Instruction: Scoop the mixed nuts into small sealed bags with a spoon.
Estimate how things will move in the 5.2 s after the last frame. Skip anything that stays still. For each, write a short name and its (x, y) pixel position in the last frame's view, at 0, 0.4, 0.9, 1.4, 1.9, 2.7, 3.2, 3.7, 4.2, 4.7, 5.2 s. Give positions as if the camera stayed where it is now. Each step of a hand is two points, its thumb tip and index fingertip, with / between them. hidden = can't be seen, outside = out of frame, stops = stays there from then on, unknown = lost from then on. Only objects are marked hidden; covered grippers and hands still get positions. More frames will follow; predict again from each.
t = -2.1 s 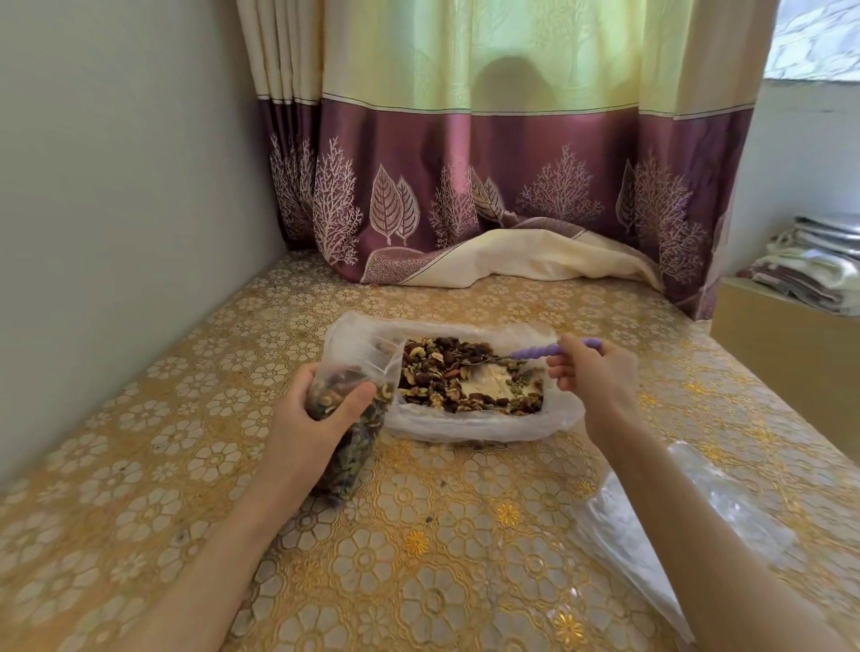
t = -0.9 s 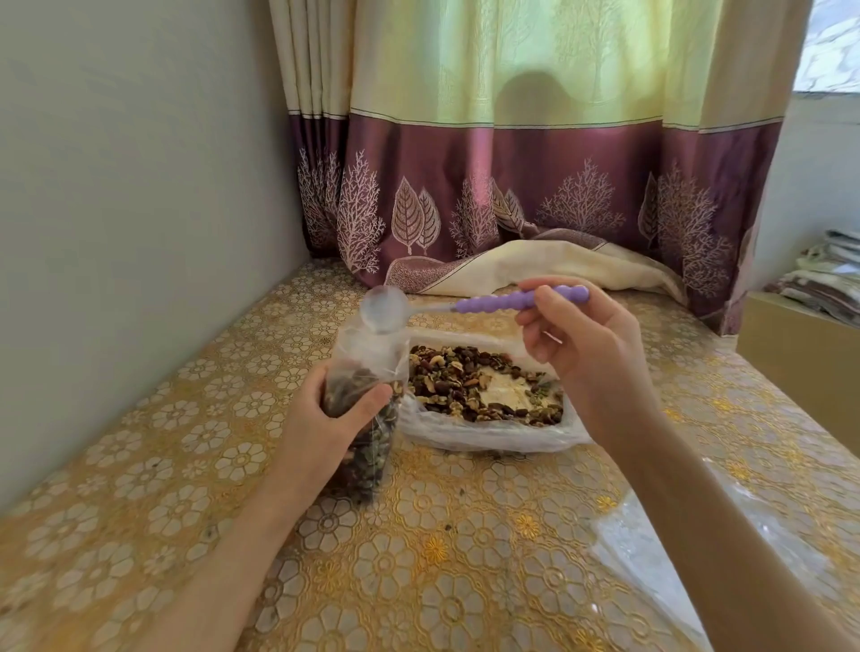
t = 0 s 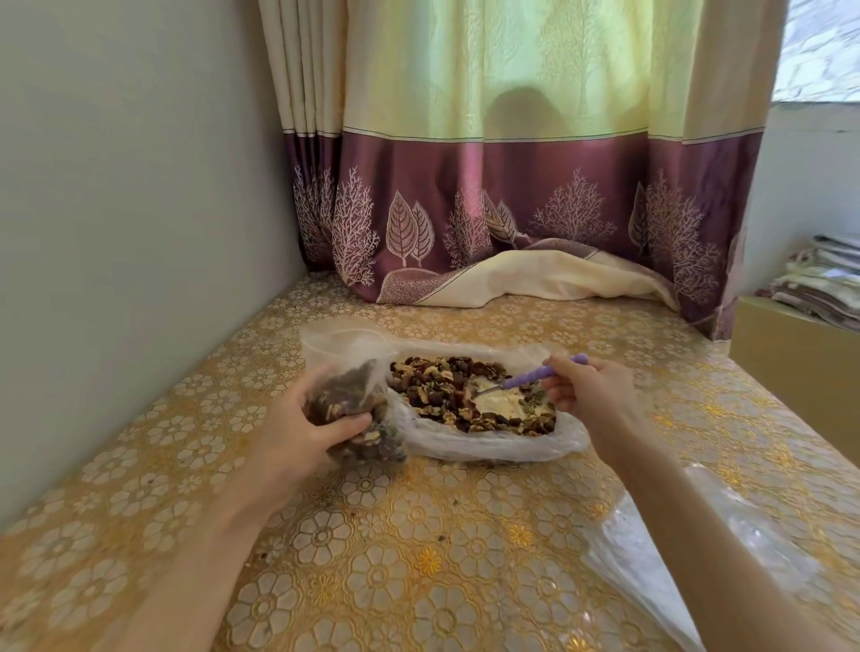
metal spoon with purple handle: (519, 380) (528, 381) (531, 352) (493, 330) (518, 326) (564, 372) (563, 380) (540, 383) (532, 373) (498, 311) (463, 321)
small clear zip bag of mixed nuts: (356, 401) (382, 430) (389, 436) (392, 437) (383, 433) stops
left hand: (370, 422)/(357, 361) (405, 449)/(406, 388) (406, 444)/(409, 398) (408, 444)/(410, 401) (408, 432)/(400, 394) (395, 429)/(399, 400) (404, 428)/(400, 400) (401, 430)/(398, 400) (396, 429)/(400, 399) (398, 433)/(398, 400) (409, 437)/(397, 401)
right hand: (550, 359)/(541, 371) (564, 367)/(558, 374) (577, 331)/(569, 344) (548, 298)/(530, 315) (570, 301)/(558, 308) (601, 324)/(591, 345) (603, 337)/(588, 360) (575, 348)/(560, 374) (574, 355)/(557, 367) (558, 277)/(532, 299) (515, 282)/(497, 304)

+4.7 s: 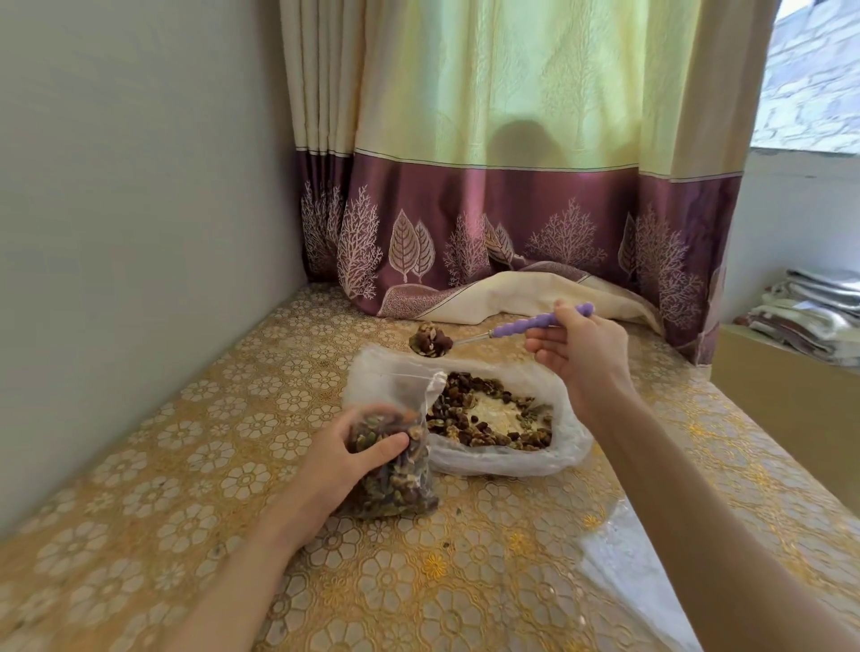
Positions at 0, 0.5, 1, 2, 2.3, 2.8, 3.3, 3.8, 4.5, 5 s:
metal spoon with purple handle: (503, 331) (472, 339) (549, 382) (516, 395) (526, 369) (490, 347) (520, 345) (568, 401) (544, 413) (540, 408)
left hand: (408, 443)/(407, 412) (419, 446)/(404, 412) (420, 462)/(408, 416) stops
right hand: (559, 302)/(535, 321) (521, 305)/(505, 325) (588, 347)/(574, 370) (554, 390)/(536, 396) (571, 361)/(554, 372) (542, 319)/(519, 341) (574, 325)/(554, 343) (614, 371)/(595, 390) (586, 382)/(571, 403) (582, 386)/(566, 401)

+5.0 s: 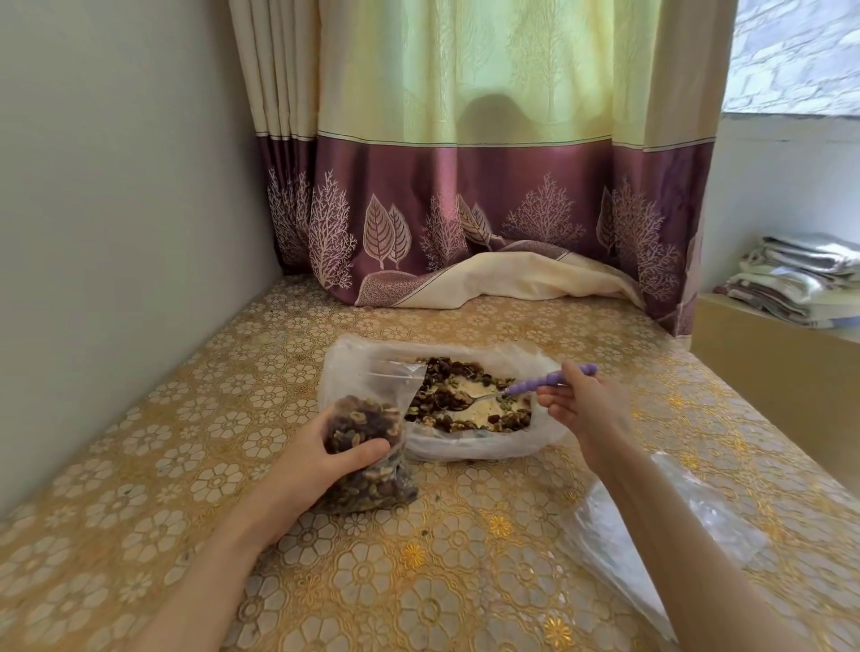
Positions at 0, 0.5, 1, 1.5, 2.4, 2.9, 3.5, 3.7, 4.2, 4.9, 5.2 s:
metal spoon with purple handle: (517, 389) (485, 323) (445, 315) (522, 370) (486, 386) (496, 353) (434, 329) (449, 319) (521, 366) (496, 385) (510, 361)
small clear zip bag of mixed nuts: (371, 438) (371, 437) (369, 436) (358, 431) (356, 431) (358, 428) (358, 426) (356, 425) (344, 407) (352, 420) (356, 420)
left hand: (394, 451)/(379, 409) (391, 452)/(381, 411) (395, 450)/(380, 409) (377, 429)/(365, 406) (374, 433)/(360, 395) (376, 433)/(359, 393) (383, 438)/(362, 390) (372, 428)/(365, 385) (356, 407)/(351, 380) (356, 411)/(359, 385) (371, 410)/(362, 390)
right hand: (559, 364)/(543, 381) (541, 287)/(519, 312) (505, 275)/(483, 297) (556, 332)/(542, 356) (528, 372)/(511, 383) (543, 340)/(523, 353) (491, 291)/(471, 316) (512, 288)/(487, 307) (567, 341)/(551, 357) (536, 361)/(518, 379) (556, 345)/(537, 360)

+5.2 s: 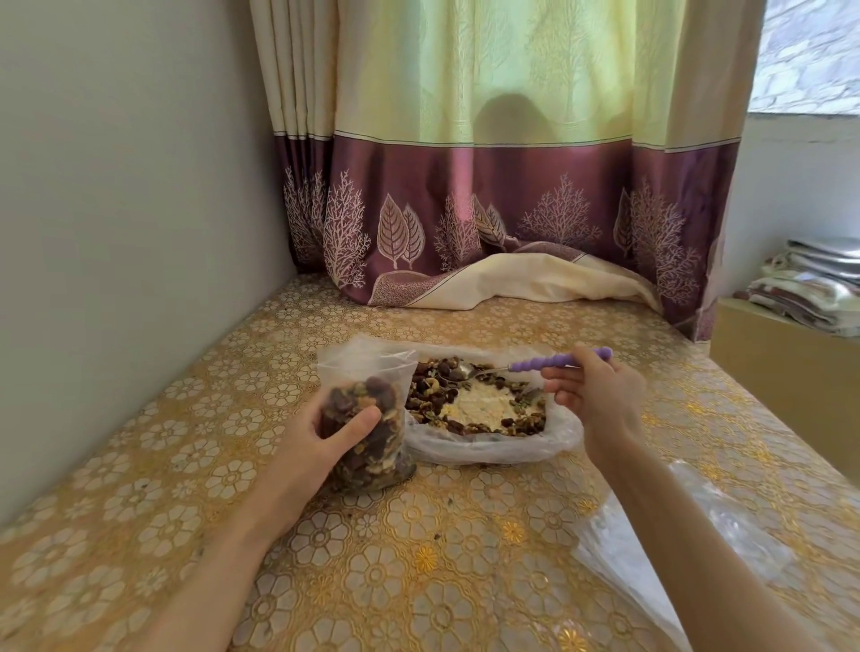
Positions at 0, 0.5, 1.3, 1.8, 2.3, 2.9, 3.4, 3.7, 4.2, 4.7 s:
metal spoon with purple handle: (527, 364) (457, 318) (536, 406) (542, 436) (542, 436) (542, 436) (542, 436) hidden hidden hidden
small clear zip bag of mixed nuts: (370, 421) (369, 422) (389, 418) (433, 446) (446, 462) (449, 473) (448, 480) (461, 476) stops
left hand: (386, 411)/(377, 391) (376, 412)/(379, 390) (410, 418)/(402, 387) (448, 444)/(438, 405) (463, 454)/(456, 403) (466, 458)/(462, 430) (439, 428)/(452, 419) (424, 416)/(441, 402) (417, 409)/(438, 404) (427, 403)/(442, 411)
right hand: (574, 349)/(554, 363) (520, 287)/(495, 306) (572, 402)/(545, 411) (480, 431)/(474, 408) (454, 455)/(450, 415) (461, 440)/(444, 423) (488, 425)/(459, 421) (509, 413)/(486, 421) (515, 409)/(498, 417) (501, 404)/(498, 415)

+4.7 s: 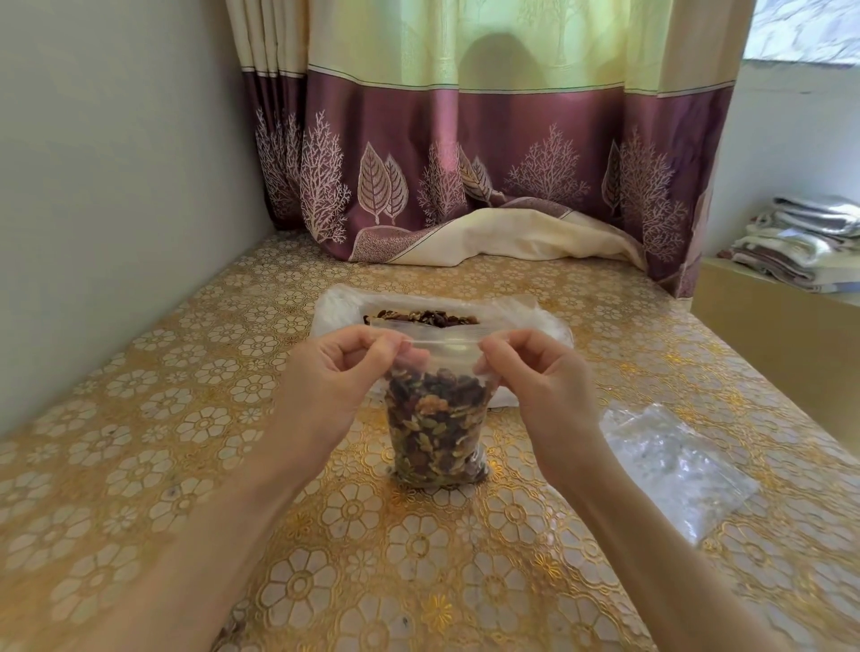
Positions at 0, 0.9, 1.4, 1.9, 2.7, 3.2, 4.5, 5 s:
left hand: (403, 337)/(418, 347) (414, 348)/(418, 352) (406, 348)/(408, 342) (398, 351)/(395, 354) (410, 345)/(415, 358) (420, 359)/(421, 365) (439, 361)/(447, 360) (435, 369)/(436, 364)
right hand: (480, 341)/(476, 352) (467, 346)/(467, 353) (479, 346)/(473, 351) (479, 340)/(473, 349) (468, 347)/(466, 357) (461, 353)/(457, 358) (441, 357)/(437, 361) (446, 358)/(445, 363)

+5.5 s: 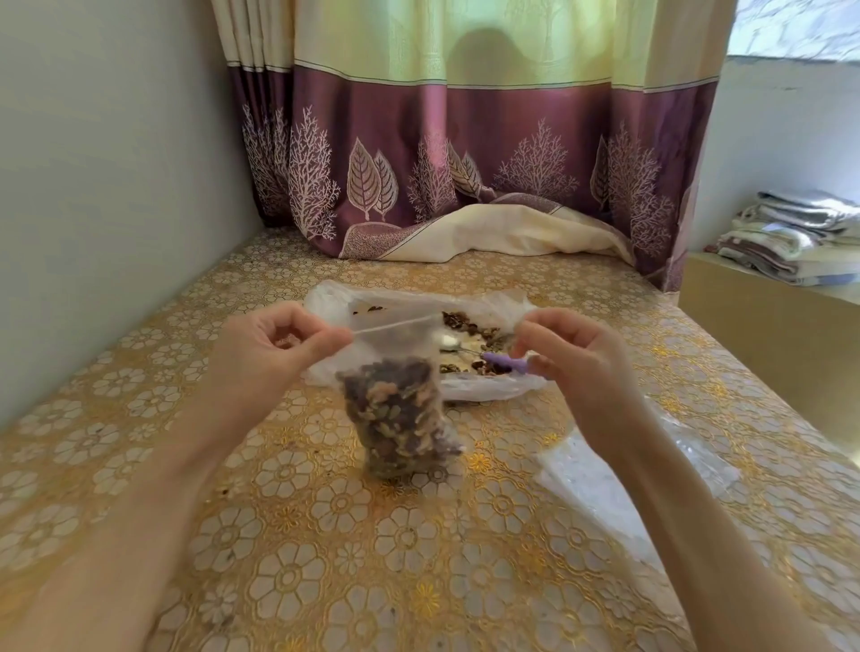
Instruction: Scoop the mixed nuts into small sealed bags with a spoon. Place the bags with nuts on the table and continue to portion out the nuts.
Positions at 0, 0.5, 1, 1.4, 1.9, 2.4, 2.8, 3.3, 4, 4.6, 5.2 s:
small clear zip bag of mixed nuts: (398, 398) (378, 387) (428, 370) (599, 284) (580, 317) (594, 336) stops
empty small clear zip bag: hidden hidden hidden hidden hidden (629, 462) (629, 462) (556, 302) (430, 248) (415, 280) (420, 271)
left hand: (353, 338)/(341, 348) (346, 311)/(345, 330) (339, 305)/(371, 320) (350, 386)/(333, 330) (349, 387)/(332, 328) (353, 390)/(335, 331) (355, 390)/(336, 332) (380, 293)/(392, 282) (443, 228)/(435, 231) (427, 232)/(430, 242) (409, 248)/(421, 253)
right hand: (508, 334)/(503, 339) (361, 407)/(391, 340) (384, 392)/(419, 312) (572, 286)/(615, 266) (564, 315)/(599, 304) (637, 387)/(656, 385) (652, 389)/(649, 392) (566, 233)/(563, 249) (441, 206)/(431, 219) (418, 225)/(418, 248) (408, 242)/(414, 271)

